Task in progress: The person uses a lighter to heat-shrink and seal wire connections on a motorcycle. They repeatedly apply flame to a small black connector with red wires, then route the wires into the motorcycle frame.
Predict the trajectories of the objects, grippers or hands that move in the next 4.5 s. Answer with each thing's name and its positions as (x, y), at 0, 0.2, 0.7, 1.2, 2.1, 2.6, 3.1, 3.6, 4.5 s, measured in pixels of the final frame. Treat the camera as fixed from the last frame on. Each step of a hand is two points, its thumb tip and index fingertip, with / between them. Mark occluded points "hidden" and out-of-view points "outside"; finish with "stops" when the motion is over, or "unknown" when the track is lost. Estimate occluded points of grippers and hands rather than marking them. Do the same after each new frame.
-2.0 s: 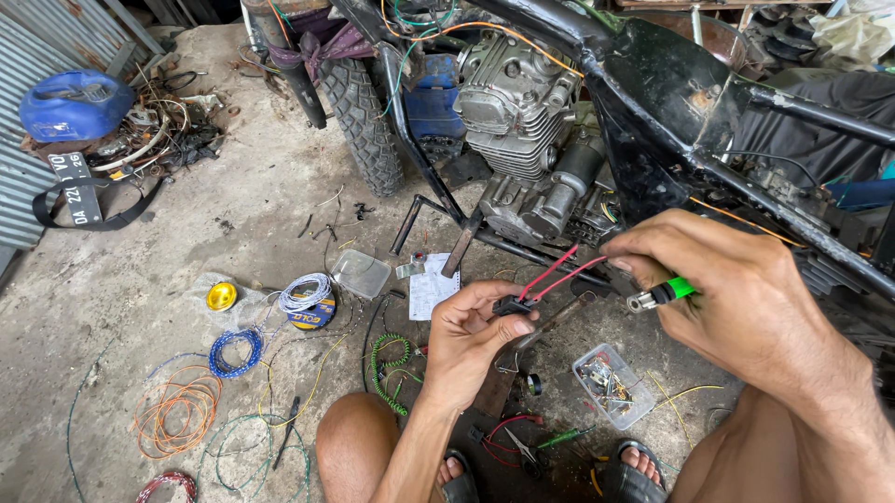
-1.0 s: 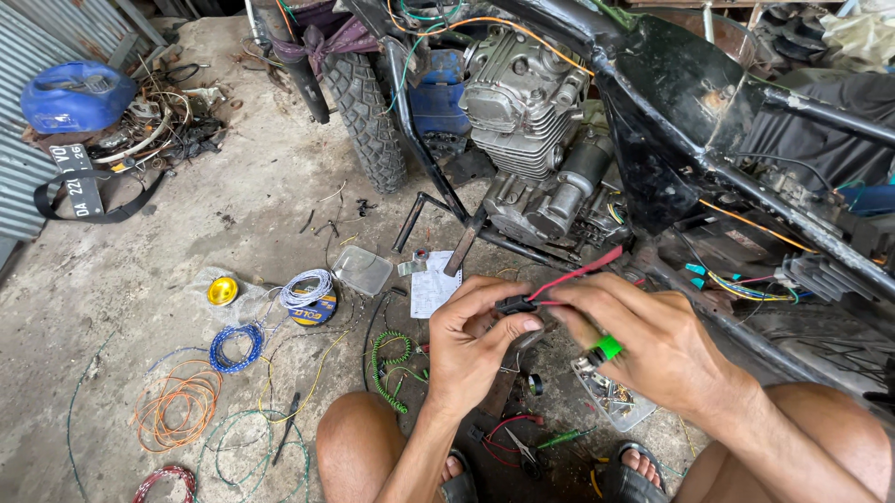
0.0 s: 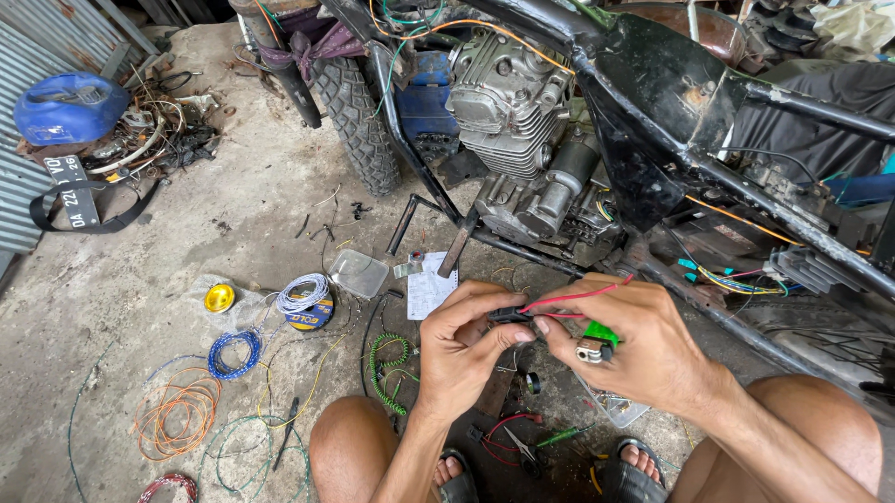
green lighter: (597, 341) (608, 346) (621, 344) (623, 343) (616, 304) (588, 358) (538, 307) stops
black connector with red wires: (510, 316) (512, 318) (516, 319) (517, 319) (511, 305) (478, 287) (495, 291) (499, 292) (503, 294)
left hand: (532, 330)/(522, 299) (532, 333)/(524, 304) (537, 336)/(530, 301) (539, 336)/(533, 304) (525, 321)/(516, 287) (491, 299)/(479, 267) (499, 302)/(494, 268) (504, 305)/(499, 270) (511, 307)/(507, 279)
right hand: (541, 328)/(537, 308) (540, 332)/(531, 316) (545, 334)/(541, 316) (546, 331)/(540, 318) (558, 316)/(550, 284) (537, 351)/(537, 316) (548, 288)/(522, 310) (549, 288)/(549, 316) (556, 289)/(566, 315)

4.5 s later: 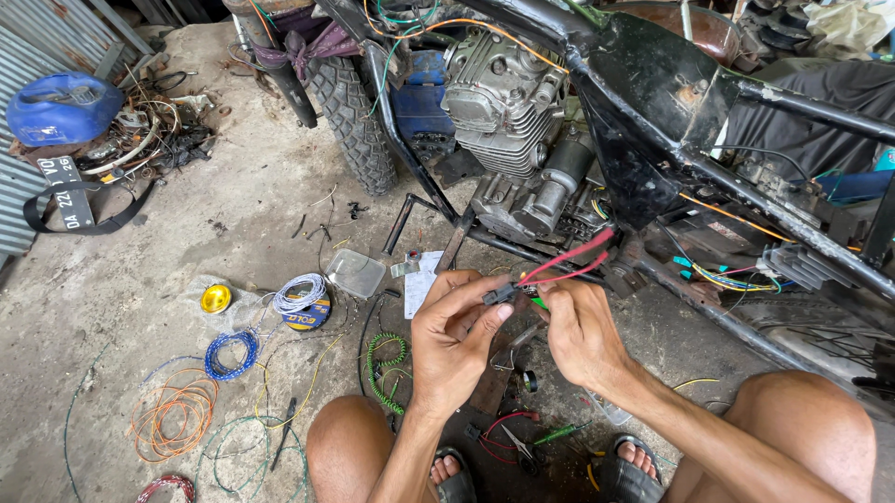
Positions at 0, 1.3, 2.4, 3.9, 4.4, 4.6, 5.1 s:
green lighter: (537, 299) (547, 321) (662, 286) (537, 329) stops
left hand: (509, 306)/(505, 278) (489, 304)/(505, 310) (494, 304)/(500, 296) (501, 297)/(492, 280) (499, 297)/(480, 278) stops
right hand: (553, 287)/(564, 314) (531, 301)/(533, 342) (658, 262)/(632, 309) (536, 301)/(528, 338) (536, 296)/(523, 347) (543, 303)/(530, 347) (544, 305)/(512, 338)

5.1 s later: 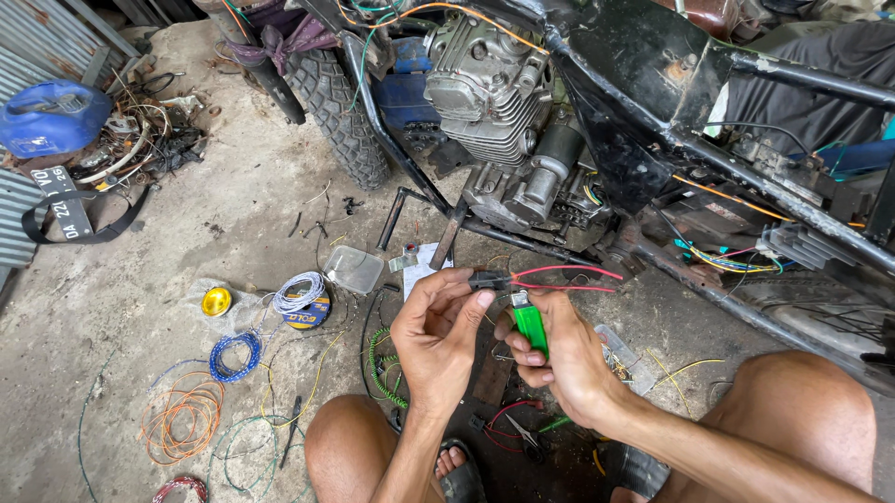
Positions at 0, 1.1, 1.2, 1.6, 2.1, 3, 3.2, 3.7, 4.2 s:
green lighter: (529, 324) (563, 340) (563, 341) (567, 352) (570, 386) (569, 379) (566, 367) (563, 381) (520, 373)
black connector with red wires: (489, 281) (496, 288) (496, 288) (495, 292) (494, 300) (489, 303) (485, 301) (480, 302) (455, 292)
left hand: (488, 294)/(469, 277) (477, 295)/(484, 287) (469, 311)/(480, 284) (489, 303)/(479, 279) (483, 310)/(473, 262) (474, 312)/(471, 262) (469, 310)/(467, 269) (468, 306)/(462, 262) (441, 294)/(430, 265)
right hand: (535, 298)/(503, 333) (524, 305)/(528, 293) (531, 302)/(530, 293) (527, 306)/(530, 303) (536, 349)/(525, 326) (524, 333)/(527, 325) (524, 318)/(522, 311) (518, 329)/(517, 324) (499, 338)/(511, 386)

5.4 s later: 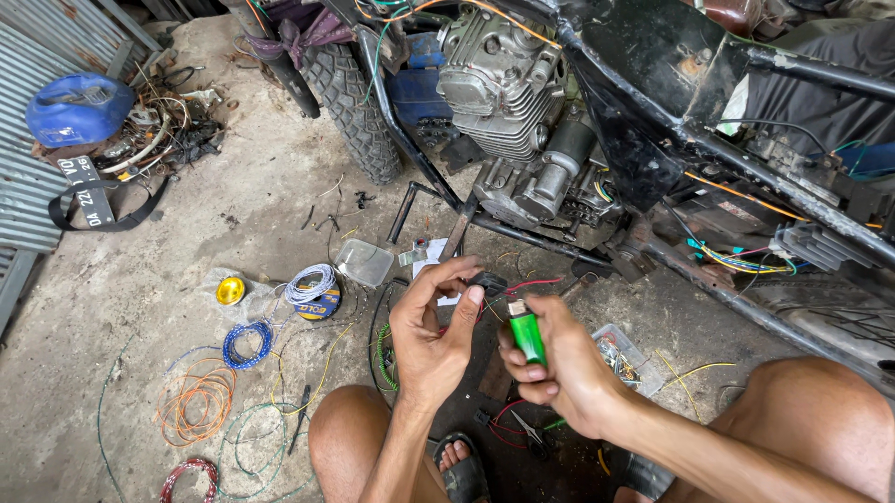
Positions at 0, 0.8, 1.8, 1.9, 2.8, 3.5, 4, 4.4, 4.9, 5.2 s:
green lighter: (526, 334) (537, 328) (536, 329) (536, 330) (611, 299) (640, 376) (631, 379) (625, 381) (543, 395) (494, 380)
black connector with red wires: (488, 284) (488, 287) (505, 282) (505, 282) (446, 281) (478, 374) (520, 344) (487, 365) stops
left hand: (476, 287)/(473, 262) (475, 299)/(490, 292) (484, 296)/(509, 302) (483, 297)/(509, 302) (443, 291)/(446, 270) (492, 374)/(481, 365) (524, 352)/(516, 331) (485, 361)/(475, 356) (483, 410)/(481, 401) (484, 432)/(485, 414)
right hand: (525, 300)/(513, 345) (522, 292)/(525, 339) (530, 286)/(528, 341) (533, 297)/(525, 342) (623, 275)/(581, 301) (622, 361)/(624, 388) (629, 349)/(631, 384) (606, 372)/(613, 396) (539, 399)/(541, 397) (496, 390)/(499, 376)

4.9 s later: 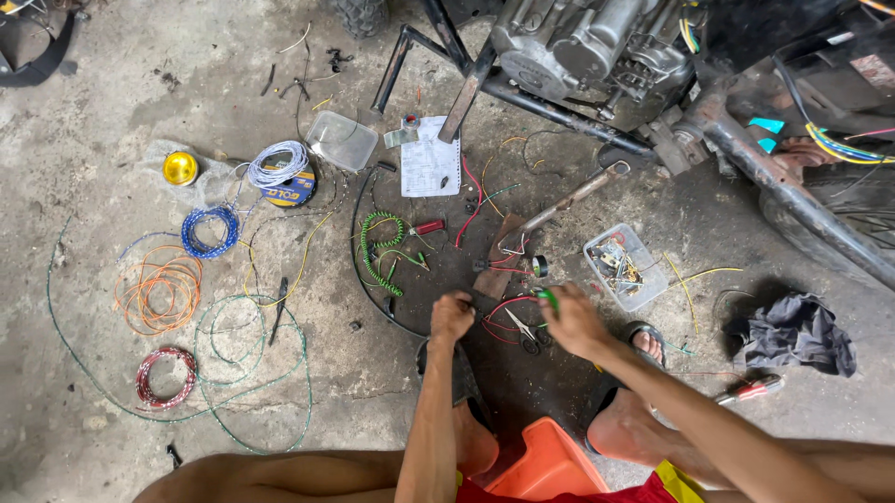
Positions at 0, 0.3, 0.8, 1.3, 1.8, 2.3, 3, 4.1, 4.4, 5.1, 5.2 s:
green lighter: (547, 299) (491, 281) (565, 278) (732, 267) outside outside outside outside outside outside outside
black connector with red wires: (470, 313) (475, 321) (463, 318) (839, 303) hidden outside outside outside outside outside outside
left hand: (475, 310)/(473, 301) (477, 332)/(478, 314) (478, 305)/(476, 281) (688, 254)/(691, 200) outside (853, 255)/(890, 208) outside outside outside outside outside
right hand: (543, 303)/(543, 301) (492, 292)/(497, 277) (533, 283)/(531, 266) (681, 241)/(670, 253) outside outside outside outside outside outside outside

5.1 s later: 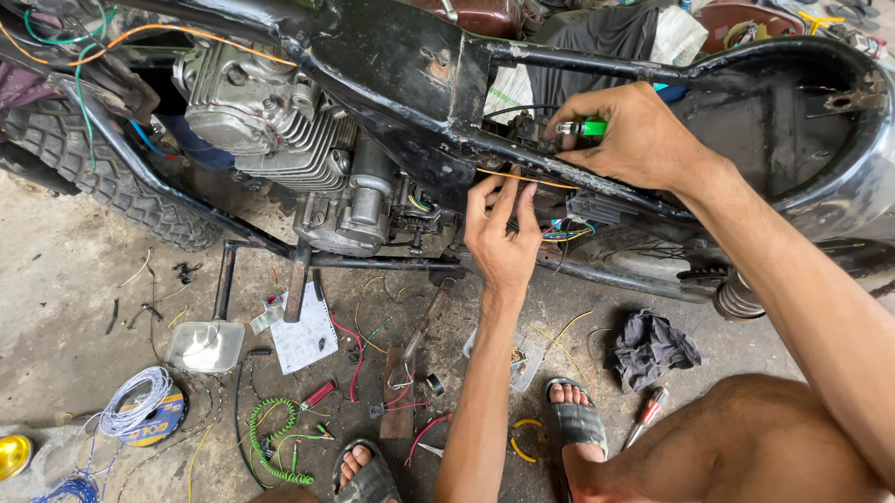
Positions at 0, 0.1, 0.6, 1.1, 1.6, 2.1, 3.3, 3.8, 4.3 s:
green lighter: (585, 129) (584, 128) (590, 131) (605, 136) (584, 127) (584, 130) (582, 130) (616, 154) (640, 209)
black connector with red wires: (515, 203) (517, 201) (518, 202) (521, 203) (522, 199) (529, 195) (532, 196) (521, 218) (569, 206)
left hand: (532, 187)/(518, 172) (536, 186)/(521, 174) (529, 192)/(515, 174) (531, 194)/(516, 174) (534, 196)/(519, 188) (535, 204)/(522, 189) (534, 208)/(520, 190) (526, 243)/(511, 211) (553, 265)/(540, 227)
right hand: (566, 150)/(551, 141) (565, 153)/(550, 142) (547, 149)/(562, 138) (557, 130)/(570, 136) (559, 161)/(571, 149) (578, 159)/(567, 144) (566, 157)/(545, 138) (552, 158)/(560, 155) (583, 224)/(566, 193)

